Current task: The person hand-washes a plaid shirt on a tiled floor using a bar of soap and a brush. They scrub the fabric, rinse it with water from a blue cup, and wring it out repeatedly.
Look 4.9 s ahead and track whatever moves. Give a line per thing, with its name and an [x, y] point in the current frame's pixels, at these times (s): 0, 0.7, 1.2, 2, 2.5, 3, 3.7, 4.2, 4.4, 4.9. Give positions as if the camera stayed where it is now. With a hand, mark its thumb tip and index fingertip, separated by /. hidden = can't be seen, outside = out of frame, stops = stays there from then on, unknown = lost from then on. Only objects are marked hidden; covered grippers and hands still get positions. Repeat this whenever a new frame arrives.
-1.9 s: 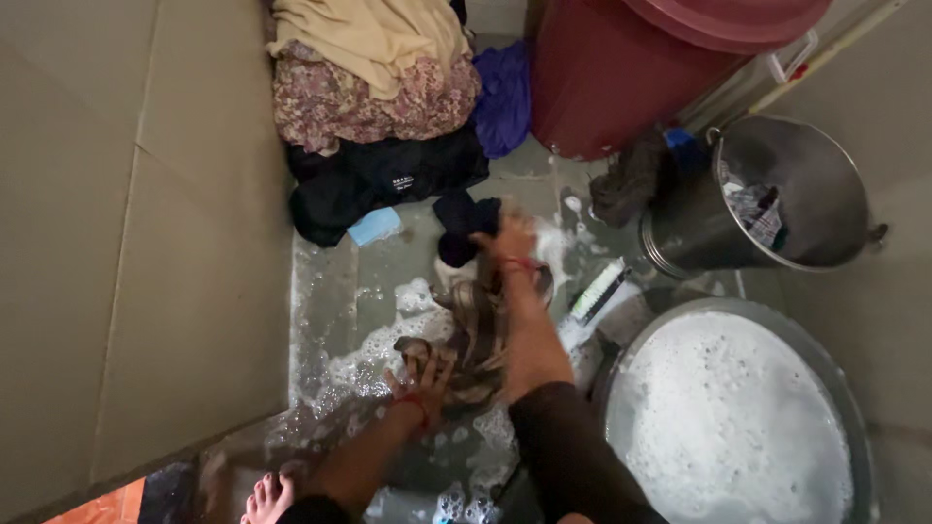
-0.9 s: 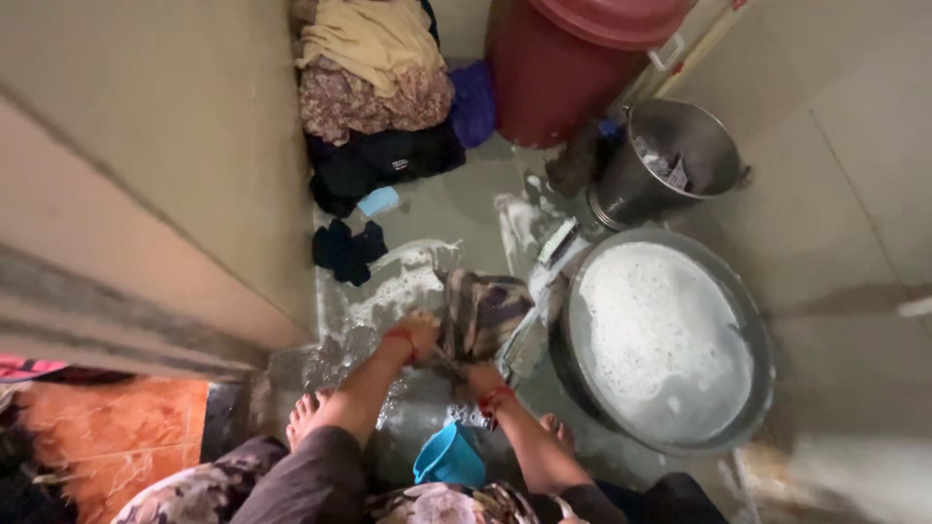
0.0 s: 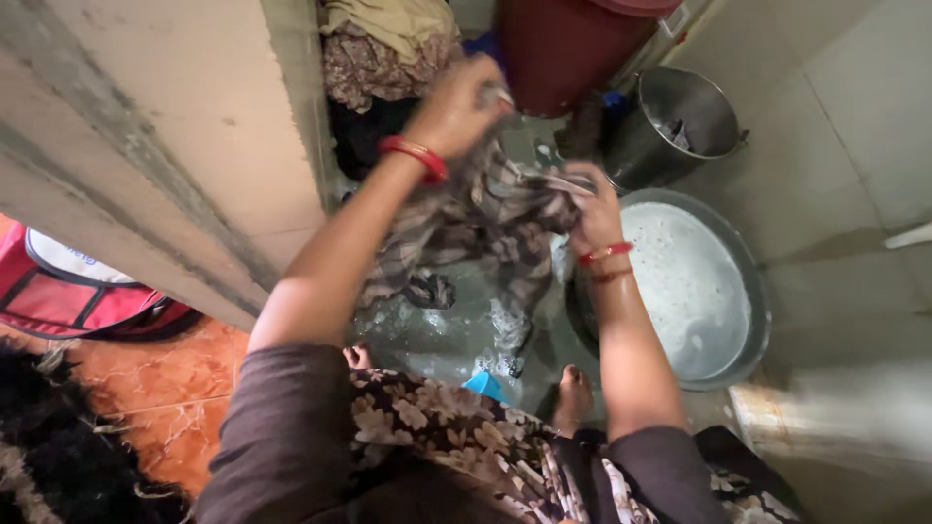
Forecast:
brown plaid shirt: [481, 226] [588, 128] [710, 155] [524, 64] [475, 157] stops
light blue soap bar: [383, 152] [383, 152] [383, 152] [383, 152] [383, 152] [383, 152] [382, 158] [387, 169] stops
left hand: [502, 102]/[492, 86] [478, 124]/[478, 108] [509, 287]/[507, 247] [401, 78]/[414, 73] [480, 288]/[489, 286] [466, 263]/[476, 240] [376, 169]/[373, 155] [387, 188]/[367, 171] stops
right hand: [571, 196]/[565, 168] [676, 145]/[670, 139] [566, 348]/[570, 356] outside [626, 280]/[618, 274] [519, 209]/[505, 211] [459, 262]/[468, 230] stops

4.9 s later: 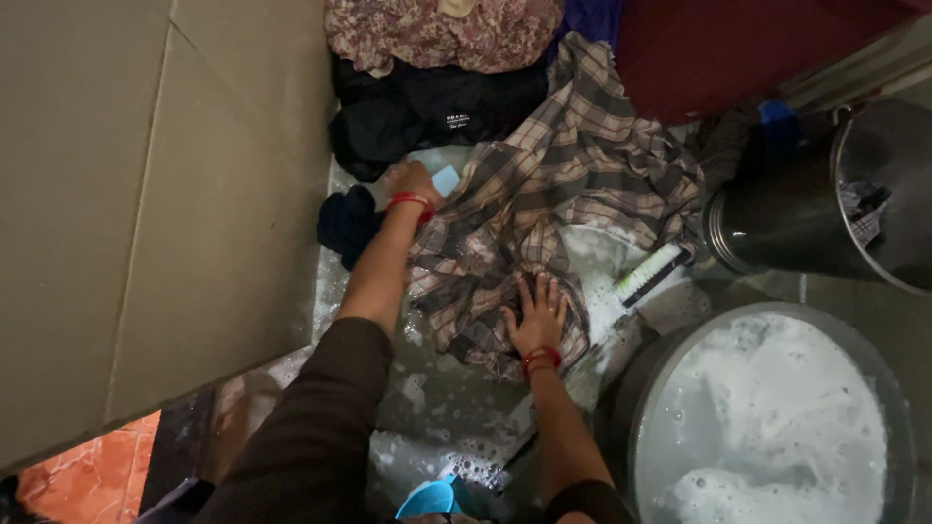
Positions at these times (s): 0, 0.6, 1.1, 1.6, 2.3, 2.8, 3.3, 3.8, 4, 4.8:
brown plaid shirt: [542, 204] [542, 204] [546, 207] [566, 212] [563, 220] [554, 229] [539, 224] [549, 223] [555, 230] [542, 229]
light blue soap bar: [443, 180] [453, 192] [528, 298] [496, 266] [567, 259] [589, 254] [522, 307] [540, 306] [546, 314] [537, 280]
left hand: [437, 202]/[418, 172] [450, 212]/[447, 199] [446, 279]/[451, 252] [421, 327]/[438, 309] [414, 329]/[406, 324] [433, 312]/[434, 308] [480, 325]/[481, 313] [496, 327]/[499, 297] [508, 322]/[512, 311] [459, 350]/[466, 334]
right hand: [505, 307]/[522, 278] [500, 286]/[515, 264] [520, 306]/[528, 286] [500, 280]/[494, 270] [550, 270]/[549, 270] [560, 267]/[562, 257] [503, 317]/[507, 307] [534, 318]/[532, 293] [529, 329]/[533, 305] [512, 285]/[519, 280]

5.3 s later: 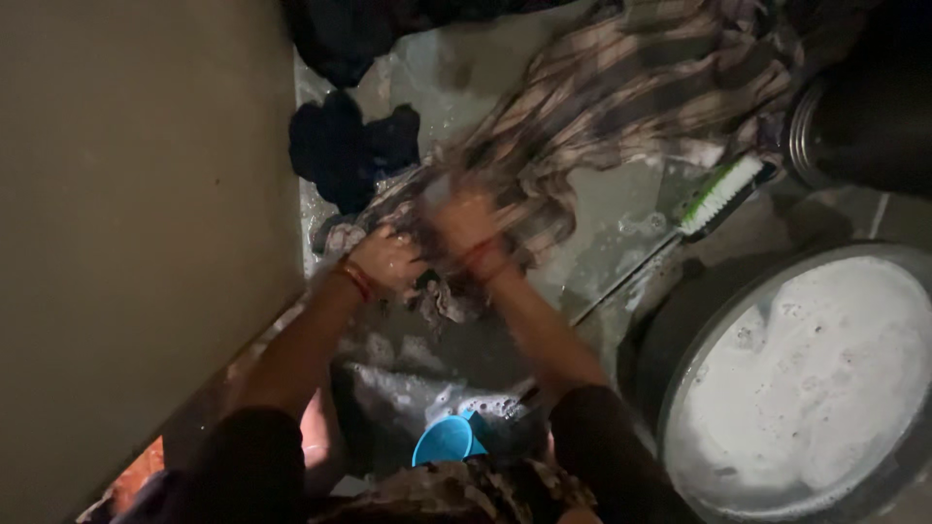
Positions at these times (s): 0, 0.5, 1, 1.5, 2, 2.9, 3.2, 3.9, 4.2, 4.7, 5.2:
brown plaid shirt: [561, 138] [559, 130] [565, 149] [597, 164] [586, 196] [590, 177] [589, 184] [595, 181] [585, 181] [585, 167] [574, 182]
light blue soap bar: [440, 192] [461, 185] [509, 129] [575, 247] [545, 233] [555, 205] [505, 242] [491, 230] [599, 212] [528, 202] [601, 246]
left hand: [411, 293]/[422, 266] [411, 290]/[421, 262] [407, 295]/[418, 265] [502, 251]/[533, 202] [468, 306]/[473, 280] [462, 315]/[467, 285] [461, 313]/[468, 282] [461, 313]/[465, 281] [474, 322]/[481, 280] [458, 232]/[445, 222] [538, 254]/[559, 213]
right hand: [486, 177]/[494, 166] [475, 197]/[469, 172] [486, 153]/[491, 129] [563, 261]/[568, 227] [757, 300]/[776, 290] [546, 230]/[544, 193] [515, 251]/[512, 226] [501, 245]/[503, 234] [571, 229]/[581, 201] [534, 219]/[535, 206] [574, 249]/[588, 231]

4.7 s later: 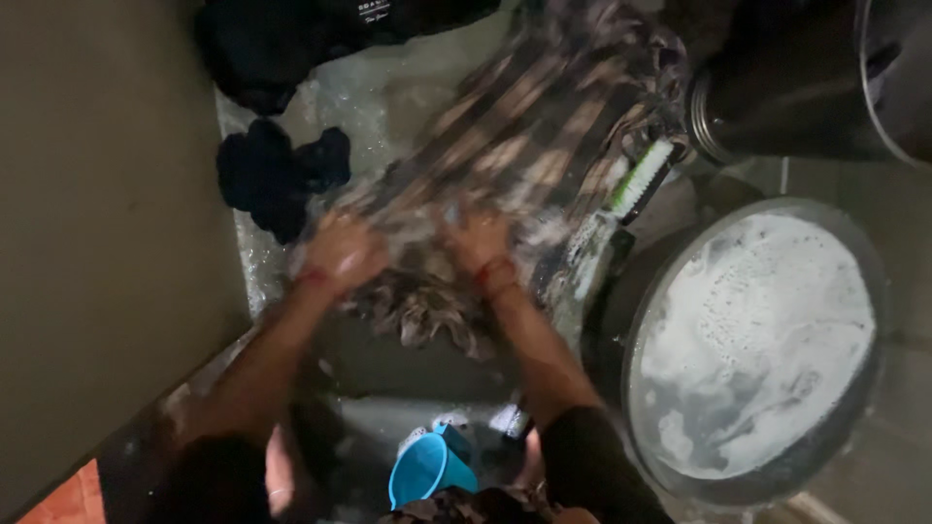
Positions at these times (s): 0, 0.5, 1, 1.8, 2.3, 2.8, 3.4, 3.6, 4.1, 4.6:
brown plaid shirt: [502, 175] [496, 191] [453, 221] [457, 224] [434, 264] [433, 283] [452, 250] [450, 244] [449, 239] [447, 249]
light blue soap bar: [457, 215] [535, 247] [473, 197] [533, 231] [500, 202] [565, 240] [567, 215] [580, 208] [567, 172] [587, 176]
left hand: [391, 252]/[379, 244] [474, 262]/[487, 221] [386, 299]/[382, 279] [467, 239]/[466, 213] [426, 291]/[435, 251] [474, 259]/[472, 220] [472, 163]/[475, 147] [499, 217]/[522, 193] [471, 304]/[463, 257] [423, 229]/[416, 206]
right hand: [465, 231]/[464, 218] [511, 255]/[521, 235] [474, 208]/[474, 195] [493, 248]/[503, 220] [499, 222]/[499, 192] [537, 251]/[554, 225] [543, 230]/[557, 202] [553, 221]/[569, 196] [537, 189]/[546, 163] [567, 189]/[572, 166]

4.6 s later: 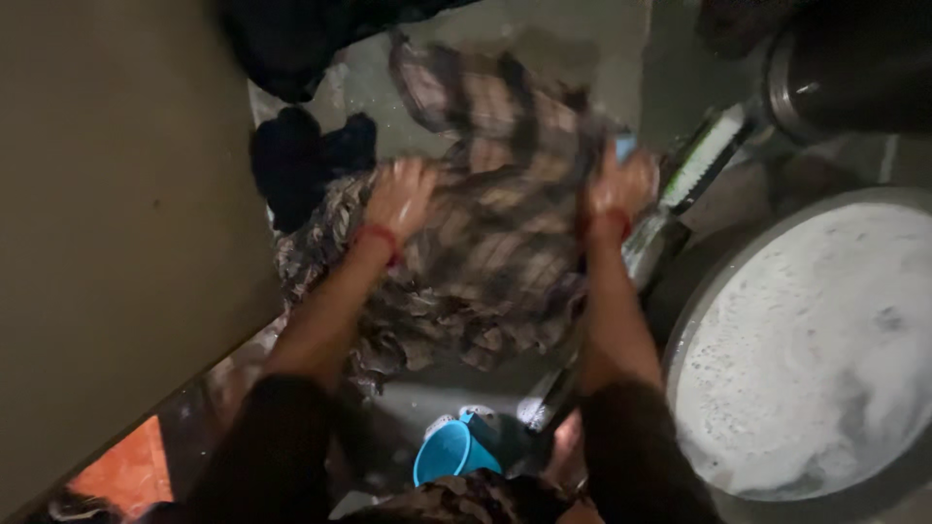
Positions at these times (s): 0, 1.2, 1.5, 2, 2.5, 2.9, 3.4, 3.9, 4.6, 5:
brown plaid shirt: [466, 226] [431, 254] [419, 258] [427, 243] [418, 259] [387, 278] [381, 290] [425, 231] [491, 167] [506, 133]
light blue soap bar: [623, 150] [590, 165] [501, 168] [277, 156] stops
scrub brush with green and white bristles: [706, 157] [706, 157] [706, 157] [706, 157] [706, 157] [706, 157] [706, 157] [706, 157] [625, 141] [536, 188]
left hand: [441, 204]/[434, 180] [406, 250]/[393, 241] [402, 252]/[390, 242] [397, 247]/[395, 228] [408, 249]/[400, 230] [432, 266]/[441, 229] [398, 263]/[398, 213] [469, 141]/[480, 118] [462, 284]/[474, 226] [465, 138]/[482, 118]
right hand: [600, 164]/[607, 139] [554, 165]/[569, 163] [486, 200]/[483, 175] [288, 183]/[287, 135] [528, 186]/[569, 169] [423, 276]/[457, 232] [407, 271]/[431, 235] [533, 157]/[546, 144] [590, 154]/[645, 138] [514, 200]/[531, 170]

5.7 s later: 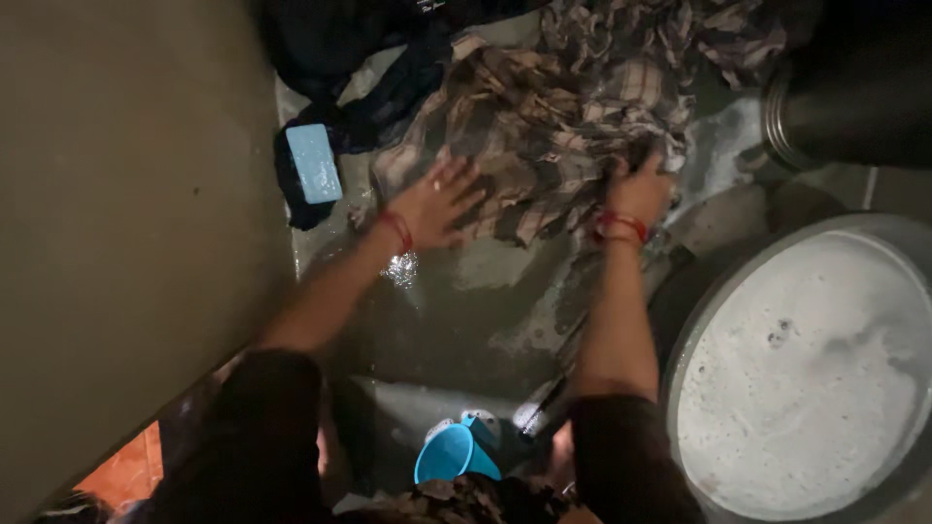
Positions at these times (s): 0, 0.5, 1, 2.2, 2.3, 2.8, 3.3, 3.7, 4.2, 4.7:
brown plaid shirt: [553, 124] [553, 143] [559, 160] [567, 173] [577, 166] [556, 182] [544, 199] [560, 173] [550, 173] [543, 199]
scrub brush with green and white bristles: [638, 160] [589, 175] [603, 237] [622, 214] [627, 212] [648, 195] [641, 222] [608, 214] [620, 197] [605, 234]
left hand: [468, 240]/[485, 188] [503, 261]/[505, 231] [477, 273]/[494, 229] [492, 299]/[506, 282] [538, 275]/[555, 258] [471, 282]/[465, 272] [444, 274]/[438, 270] [535, 281]/[536, 268] [532, 264]/[529, 259] [509, 254]/[508, 215]
right hand: [604, 161]/[640, 150] [568, 188]/[596, 161] [578, 242]/[609, 217] [594, 222]/[621, 194] [597, 216]/[624, 188] [617, 204]/[647, 176] [594, 228]/[618, 208] [578, 214]/[599, 193] [583, 206]/[614, 178] [571, 244]/[601, 214]

